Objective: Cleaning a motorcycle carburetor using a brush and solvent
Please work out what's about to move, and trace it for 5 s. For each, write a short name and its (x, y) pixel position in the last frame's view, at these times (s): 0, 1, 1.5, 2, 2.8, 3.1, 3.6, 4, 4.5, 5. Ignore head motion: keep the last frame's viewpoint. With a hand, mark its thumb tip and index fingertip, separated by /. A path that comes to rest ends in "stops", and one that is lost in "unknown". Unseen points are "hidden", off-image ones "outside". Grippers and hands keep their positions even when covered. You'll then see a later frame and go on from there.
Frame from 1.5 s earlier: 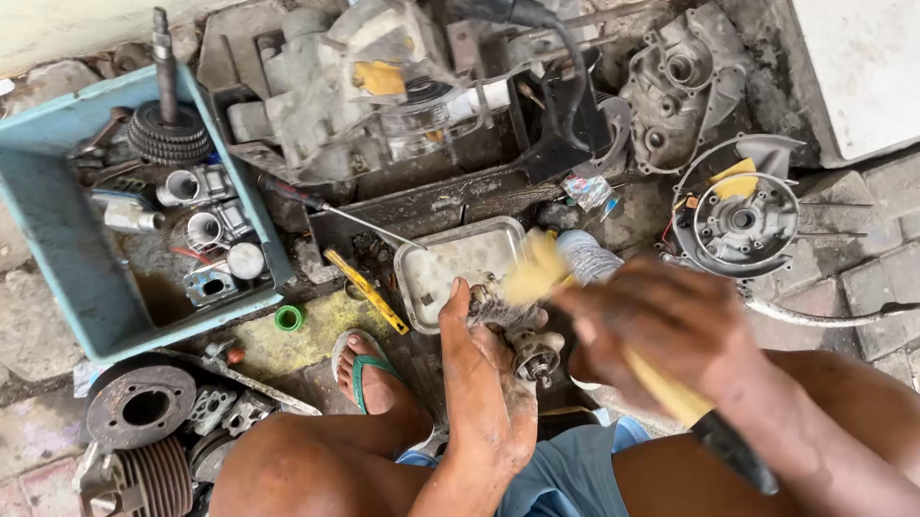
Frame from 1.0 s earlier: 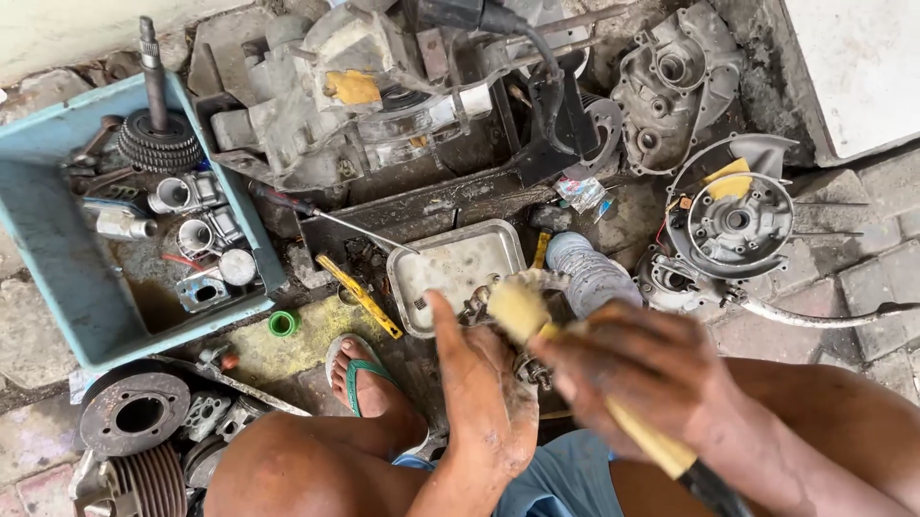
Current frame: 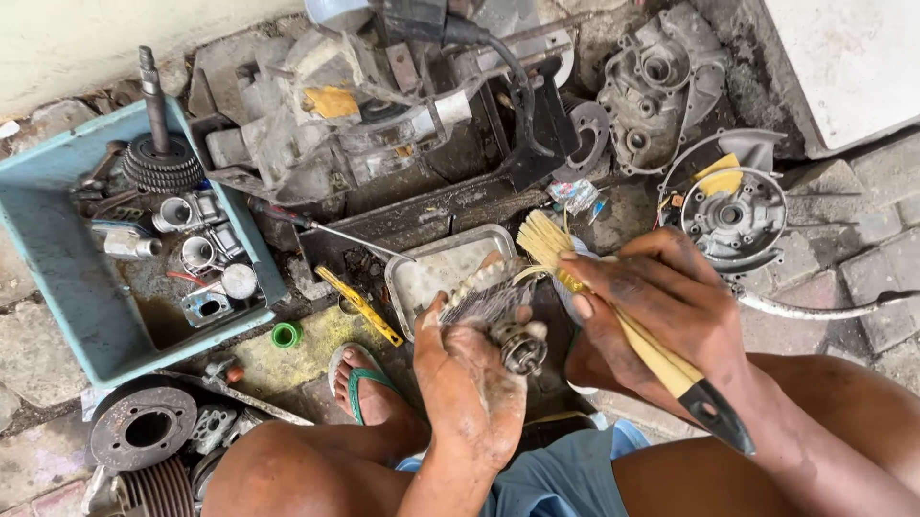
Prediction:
wooden-handled paintbrush with black tip: (632, 333) (511, 306) (519, 273) (531, 225) (526, 326) (531, 319) (515, 318) (515, 320) (541, 290) (552, 307)
toothed kickstarter gear with shaft: (503, 316) (415, 336) (410, 338) (418, 340) (429, 343) (433, 346) (429, 343) (423, 351) (420, 347) (426, 363)
left hand: (439, 299)/(495, 260) (402, 316)/(409, 311) (404, 325)/(405, 325) (422, 344)/(413, 352) (363, 317)/(407, 286) (368, 318)/(406, 286) (367, 327)/(383, 282) (365, 323)/(399, 288) (380, 322)/(396, 296) (373, 323)/(406, 303)
right hand: (581, 294)/(567, 266) (502, 318)/(494, 296) (468, 310)/(463, 301) (504, 221)/(490, 210) (451, 316)/(443, 296) (468, 310)/(458, 298) (446, 306)/(445, 300) (445, 312)/(441, 310) (474, 275)/(467, 276) (479, 319)/(477, 327)

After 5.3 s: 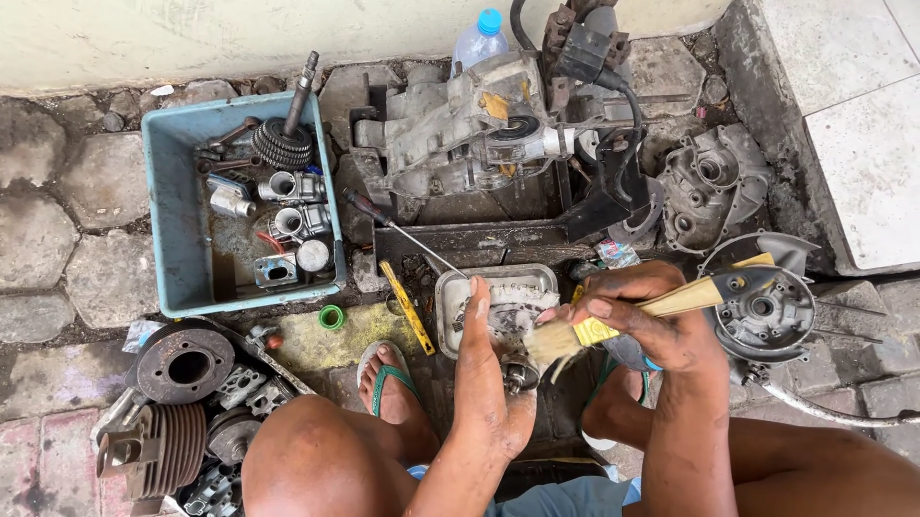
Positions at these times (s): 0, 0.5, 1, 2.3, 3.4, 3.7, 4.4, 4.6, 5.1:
wooden-handled paintbrush with black tip: (647, 312) (663, 308) (688, 325) (644, 321) (320, 228) (248, 226) (268, 245) (264, 251) (106, 237)
toothed kickstarter gear with shaft: (513, 342) (512, 351) (528, 353) (521, 294) (116, 259) (171, 251) (254, 273) (229, 269) (217, 271)
left hand: (476, 283)/(522, 283) (473, 288)/(521, 280) (492, 292)/(553, 284) (554, 316)/(550, 280) (182, 263)/(173, 217) (209, 249)/(195, 227) (275, 264)/(274, 261) (251, 257)/(258, 259) (182, 436)/(183, 423)
right hand: (590, 306)/(574, 320) (620, 294)/(596, 296) (607, 333)/(584, 349) (571, 302)/(557, 300) (291, 217)/(294, 203) (211, 215)/(210, 221) (239, 233)/(247, 247) (227, 242)/(238, 256) (64, 270)/(101, 267)

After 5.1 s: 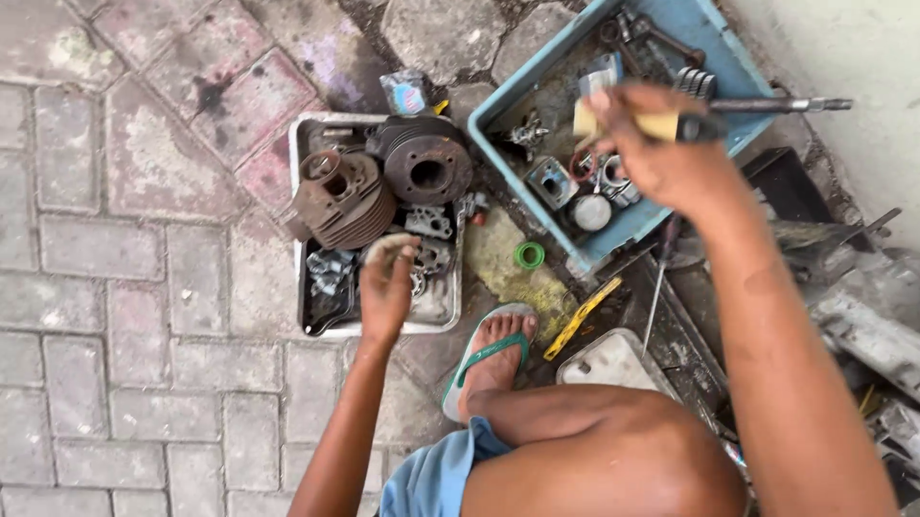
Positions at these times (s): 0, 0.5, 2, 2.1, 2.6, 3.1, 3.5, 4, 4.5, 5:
wooden-handled paintbrush with black tip: (647, 124) (488, 245) (474, 285) (469, 286) (436, 286) (447, 289) (449, 292) (590, 254) outside (658, 430)
grey metal carburetor with float bowl: (331, 271) (331, 271) (331, 271) (331, 271) (332, 269) (339, 274) (372, 309) (491, 274) outside outside
left hand: (407, 251)/(415, 240) (400, 281)/(397, 274) (414, 317)/(395, 298) (384, 312)/(371, 299) (347, 287)/(320, 269) (347, 286)/(318, 266) (377, 326)/(354, 309) (484, 274)/(468, 259) outside outside/(861, 484)
right hand: (590, 106)/(586, 119) (471, 225)/(462, 236) (456, 296)/(454, 289) (450, 299)/(447, 293) (415, 295)/(410, 285) (425, 294)/(421, 284) (430, 299)/(427, 286) (561, 249)/(551, 228) outside (653, 415)/(654, 409)

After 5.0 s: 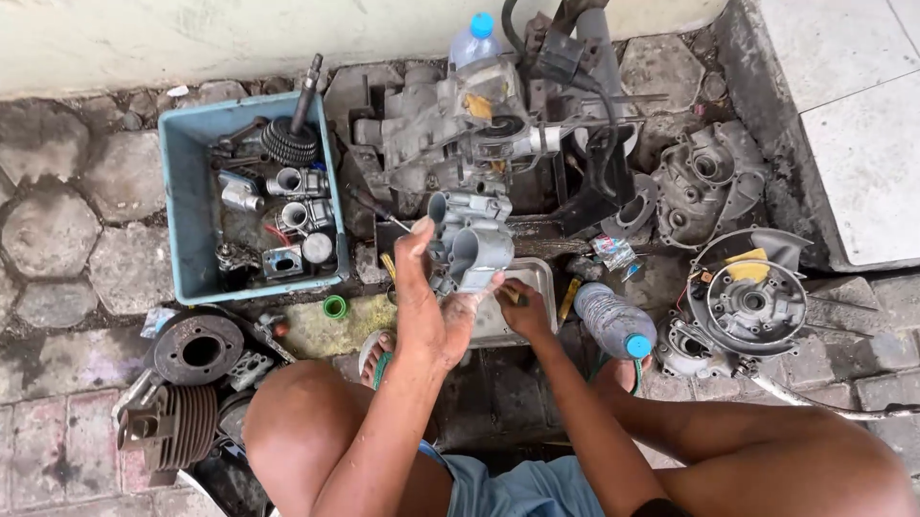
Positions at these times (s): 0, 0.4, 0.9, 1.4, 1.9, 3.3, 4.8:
wooden-handled paintbrush with black tip: (513, 294) (533, 265) (643, 341) (605, 357) (624, 396) (726, 379) (728, 345)
grey metal carburetor with float bowl: (470, 240) (451, 243) (461, 237) (479, 257) (529, 277) (577, 331) (572, 329)
left hand: (429, 233)/(434, 224) (411, 221)/(403, 223) (414, 216)/(458, 210) (463, 238)/(474, 264) (520, 265)/(506, 273) (597, 327)/(603, 292) (593, 340)/(590, 290)
right hand: (497, 292)/(497, 287) (511, 265)/(506, 253) (536, 315)/(521, 280) (540, 328)/(536, 310) (550, 362)/(544, 344) (631, 341)/(623, 323) (645, 320)/(633, 295)

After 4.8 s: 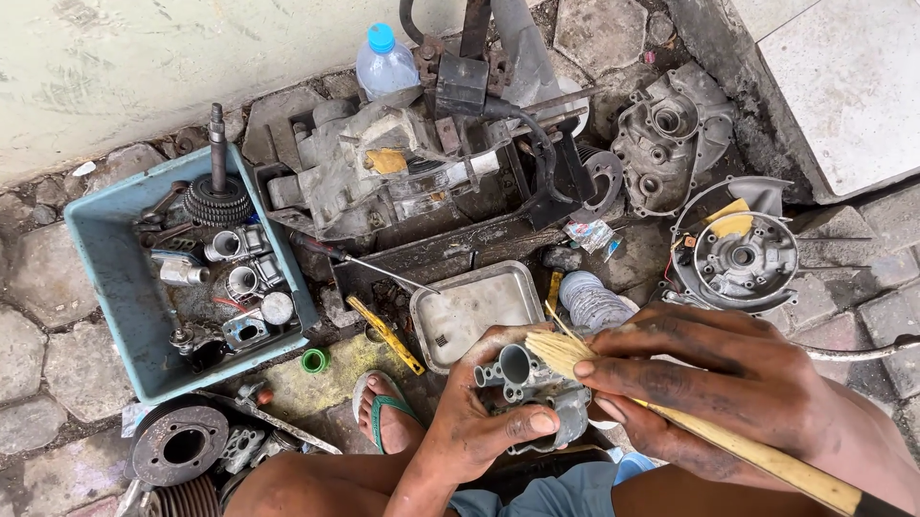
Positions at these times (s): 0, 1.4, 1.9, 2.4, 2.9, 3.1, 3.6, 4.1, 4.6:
wooden-handled paintbrush with black tip: (704, 428) (700, 418) (770, 440) (748, 404) (694, 456) (680, 433) (618, 462) (673, 453) (684, 405)
grey metal carburetor with float bowl: (535, 391) (526, 364) (537, 368) (566, 395) (564, 371) (561, 372) (550, 361) (563, 358) (549, 367)
left hand: (555, 415)/(548, 335) (548, 396)/(512, 310) (564, 401)/(522, 322) (552, 385)/(566, 344) (515, 371)/(544, 330) (508, 375)/(541, 326) (510, 379)/(525, 314) (515, 374)/(540, 317) (508, 388)/(529, 314)
right hand: (604, 400)/(584, 373) (609, 398)/(587, 366) (671, 453)/(639, 429) (638, 377)/(624, 354) (609, 448)/(577, 422) (591, 397)/(581, 383) (575, 458)/(549, 441) (572, 431)/(556, 416) (605, 374)/(602, 354)

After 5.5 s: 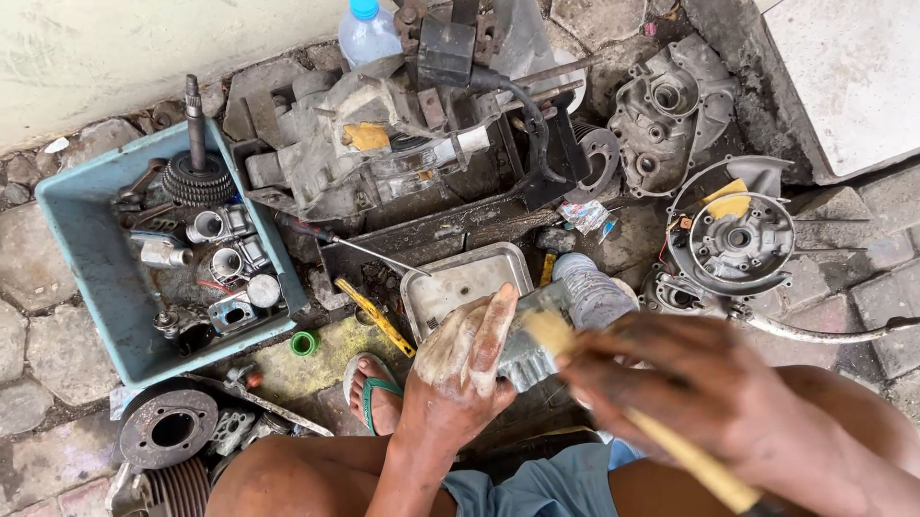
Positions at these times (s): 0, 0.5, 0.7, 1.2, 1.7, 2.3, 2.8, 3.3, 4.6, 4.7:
wooden-handled paintbrush with black tip: (661, 431) (692, 418) (679, 421) (634, 431) (652, 411) (643, 398) (649, 404) (576, 385) (677, 322) (712, 460)
grey metal carburetor with float bowl: (535, 337) (514, 315) (501, 306) (491, 304) (493, 308) (503, 310) (493, 302) (404, 302) (403, 297) (423, 294)
left hand: (506, 357)/(504, 292) (534, 354)/(483, 273) (515, 343)/(479, 268) (504, 342)/(468, 274) (512, 342)/(476, 276) (523, 348)/(485, 283) (509, 338)/(471, 277) (402, 307)/(400, 296) (361, 314)/(442, 278) (376, 318)/(484, 283)
right hand: (578, 397)/(576, 378) (598, 370)/(591, 351) (593, 380)/(591, 364) (558, 386)/(544, 369) (568, 369)/(557, 345) (565, 370)/(544, 344) (560, 379)/(545, 359) (519, 362)/(510, 358) (512, 298)/(504, 264) (509, 412)/(495, 373)

